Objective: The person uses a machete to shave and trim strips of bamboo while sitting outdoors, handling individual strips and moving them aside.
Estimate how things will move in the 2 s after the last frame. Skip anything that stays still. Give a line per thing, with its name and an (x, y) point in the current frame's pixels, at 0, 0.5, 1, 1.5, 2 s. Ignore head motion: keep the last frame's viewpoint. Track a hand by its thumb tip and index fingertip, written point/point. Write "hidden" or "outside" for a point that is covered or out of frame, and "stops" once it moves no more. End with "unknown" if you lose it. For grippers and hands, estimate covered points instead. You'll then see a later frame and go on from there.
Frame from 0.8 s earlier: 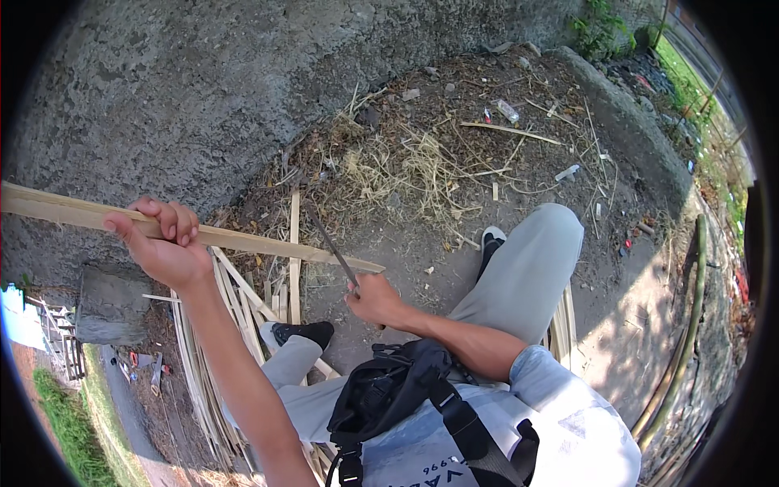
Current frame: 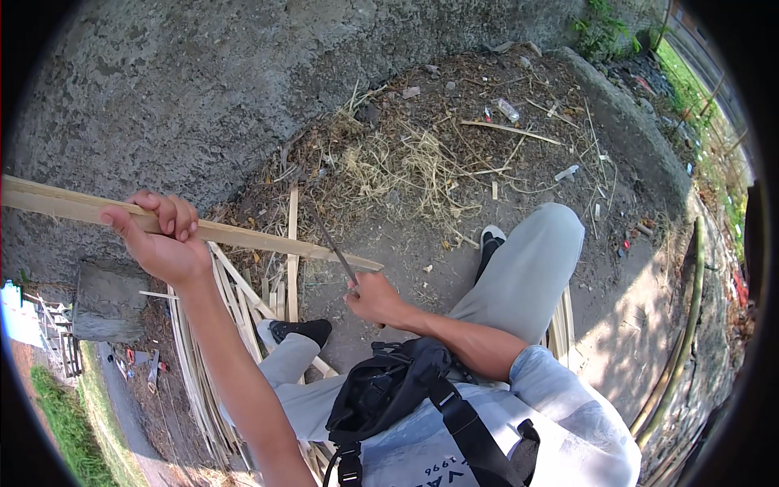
long wide bamboo strip: (195, 226) (200, 215) (204, 207) (202, 207) (189, 209)
machete with dark blade: (343, 262) (345, 260) (347, 258) (352, 261) (384, 236)
left hand: (100, 215)/(151, 200) (103, 192)/(157, 182) (105, 182)/(162, 171) (106, 180)/(160, 173) (107, 189)/(160, 183)
right hand: (351, 294)/(357, 286) (350, 297)/(358, 286) (356, 290)/(359, 279) (356, 292)/(362, 284) (364, 245)/(367, 251)

